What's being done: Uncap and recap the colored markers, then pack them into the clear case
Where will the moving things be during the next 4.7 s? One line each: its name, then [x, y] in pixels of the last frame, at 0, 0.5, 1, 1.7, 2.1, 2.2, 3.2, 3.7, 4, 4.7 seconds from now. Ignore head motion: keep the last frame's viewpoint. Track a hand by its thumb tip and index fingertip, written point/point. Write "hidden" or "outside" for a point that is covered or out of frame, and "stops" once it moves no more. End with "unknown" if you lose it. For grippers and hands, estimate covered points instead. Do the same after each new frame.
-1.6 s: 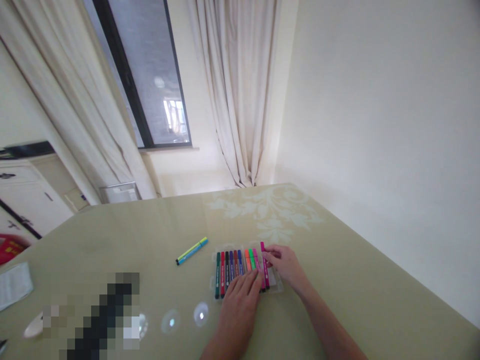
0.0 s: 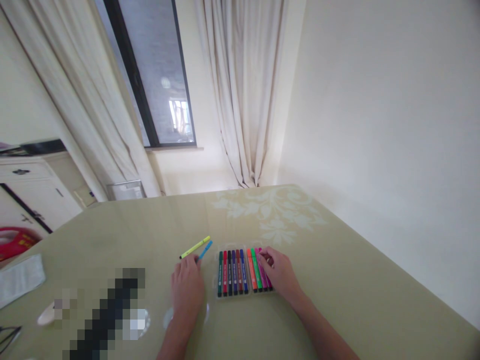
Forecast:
light blue marker: [201, 255] [248, 263] [246, 269] [275, 255] [266, 266] [265, 266] [265, 271] stops
neon yellow marker: [195, 247] [195, 247] [195, 247] [195, 247] [195, 247] [195, 247] [195, 248] [223, 247] [265, 255] [267, 268]
left hand: [199, 261]/[200, 262] [245, 273]/[248, 269] [248, 274]/[244, 271] [261, 294]/[269, 277] [256, 291]/[269, 279] [258, 292]/[271, 283] [193, 262]/[193, 251] [217, 259]/[217, 258] [257, 288]/[263, 272] [260, 294]/[272, 282]
right hand: [258, 255]/[257, 259] [249, 258]/[245, 264] [249, 263]/[244, 259] [272, 242]/[269, 241] [263, 255]/[261, 250] [263, 256]/[261, 253] [264, 256]/[263, 260] [253, 260]/[252, 260] [265, 247]/[261, 249] [267, 263]/[267, 258]

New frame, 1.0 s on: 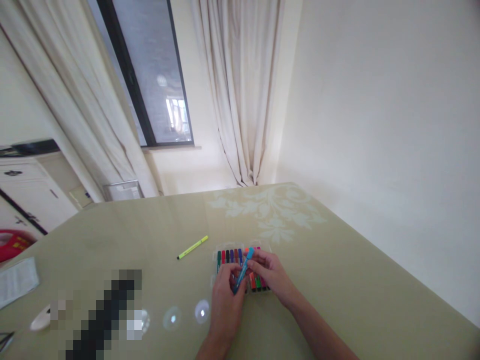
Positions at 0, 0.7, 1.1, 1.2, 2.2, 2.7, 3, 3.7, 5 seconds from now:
pink marker: [256, 269] [256, 269] [256, 269] [256, 269] [256, 269] [256, 269] [256, 269] [256, 269] [265, 315]
magenta marker: [263, 274] [263, 274] [263, 274] [263, 274] [263, 274] [263, 274] [263, 274] [263, 274] [265, 305]
light blue marker: [244, 269] [273, 254] [265, 265] [263, 265] [263, 270] [263, 270] [263, 270] [263, 270] [255, 270]
neon yellow marker: [193, 247] [193, 247] [193, 247] [193, 247] [193, 248] [221, 247] [264, 254] [266, 267] [258, 263]
left hand: [246, 273]/[242, 270] [260, 293]/[268, 276] [254, 290]/[268, 278] [257, 292]/[270, 282] [191, 262]/[191, 251] [216, 259]/[215, 258] [256, 287]/[262, 271] [259, 293]/[271, 281] [206, 255]/[217, 252]
right hand: [247, 262]/[243, 259] [270, 241]/[267, 240] [262, 254]/[259, 249] [262, 255]/[259, 252] [263, 255]/[262, 259] [252, 259]/[250, 259] [263, 246]/[259, 249] [266, 262]/[266, 257] [259, 243]/[254, 253]

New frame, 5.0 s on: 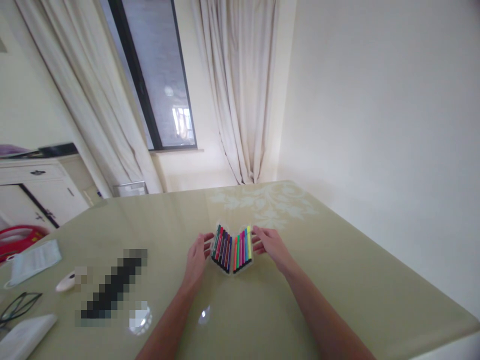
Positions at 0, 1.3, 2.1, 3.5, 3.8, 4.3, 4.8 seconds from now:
neon yellow marker: [250, 243] [232, 243] [231, 247] hidden hidden hidden hidden
clear plastic marker case: [232, 250] [233, 246] [231, 248] [249, 247] [276, 236] [289, 227] [274, 233]
left hand: [204, 234]/[214, 236] [233, 251]/[232, 238] [234, 252]/[234, 237] [245, 280]/[234, 236] [243, 278]/[234, 237] [242, 277]/[235, 239] [242, 277]/[237, 240]
right hand: [252, 227]/[248, 237] [234, 253]/[221, 245] [242, 237]/[236, 229] [237, 258]/[234, 243] [267, 240]/[259, 229] [276, 234]/[271, 223] [261, 239]/[256, 228]

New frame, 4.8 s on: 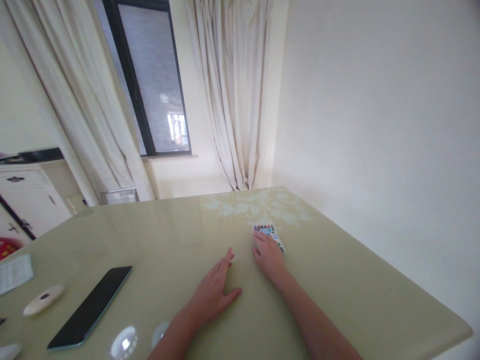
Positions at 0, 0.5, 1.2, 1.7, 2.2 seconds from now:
clear plastic marker case: [269, 241] [287, 238] [288, 237] [221, 259] [222, 256]
left hand: [236, 290]/[230, 249] [236, 288]/[231, 249] [238, 289]/[242, 272] [239, 281]/[228, 249] [215, 261]/[223, 249]
right hand: [255, 247]/[251, 236] [271, 238]/[266, 238] [279, 233]/[288, 225] [241, 252]/[240, 247] [237, 259]/[236, 240]

